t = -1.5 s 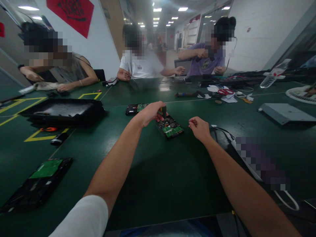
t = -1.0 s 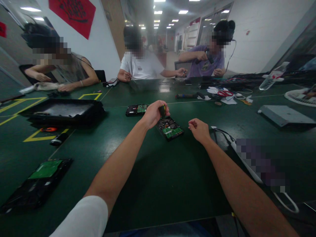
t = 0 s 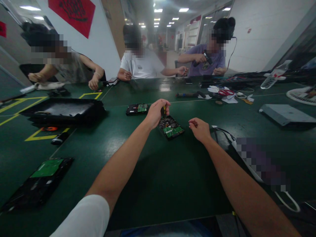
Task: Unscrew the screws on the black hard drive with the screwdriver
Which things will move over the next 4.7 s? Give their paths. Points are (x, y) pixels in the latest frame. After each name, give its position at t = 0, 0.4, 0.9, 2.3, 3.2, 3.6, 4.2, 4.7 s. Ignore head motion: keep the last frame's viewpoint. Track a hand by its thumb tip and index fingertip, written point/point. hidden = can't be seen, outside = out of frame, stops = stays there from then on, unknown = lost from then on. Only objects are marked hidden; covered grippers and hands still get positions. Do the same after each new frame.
right hand: (191, 123)/(189, 122) (192, 123)/(188, 122) (195, 117)/(196, 120) (195, 118)/(198, 116) (197, 119)/(196, 116) (194, 122)/(196, 116) stops

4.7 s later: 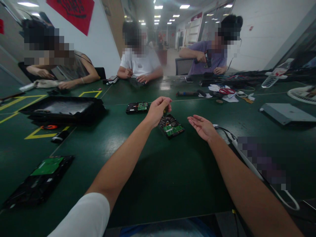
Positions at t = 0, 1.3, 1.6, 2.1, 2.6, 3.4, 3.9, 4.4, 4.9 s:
right hand: (194, 122)/(197, 115) (193, 125)/(186, 121) (194, 123)/(187, 120) (193, 123)/(186, 119) (191, 125)/(184, 121) (195, 125)/(190, 118) (199, 118)/(196, 116) (196, 129)/(195, 126) (197, 123)/(194, 122)

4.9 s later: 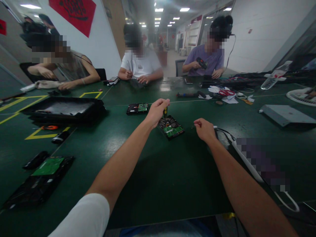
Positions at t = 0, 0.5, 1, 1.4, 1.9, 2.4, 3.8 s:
left hand: (170, 99)/(169, 105) (165, 95)/(167, 105) (170, 99)/(168, 105) (168, 99)/(169, 105) (171, 97)/(169, 105) (173, 100)/(171, 106) (170, 99)/(167, 105)

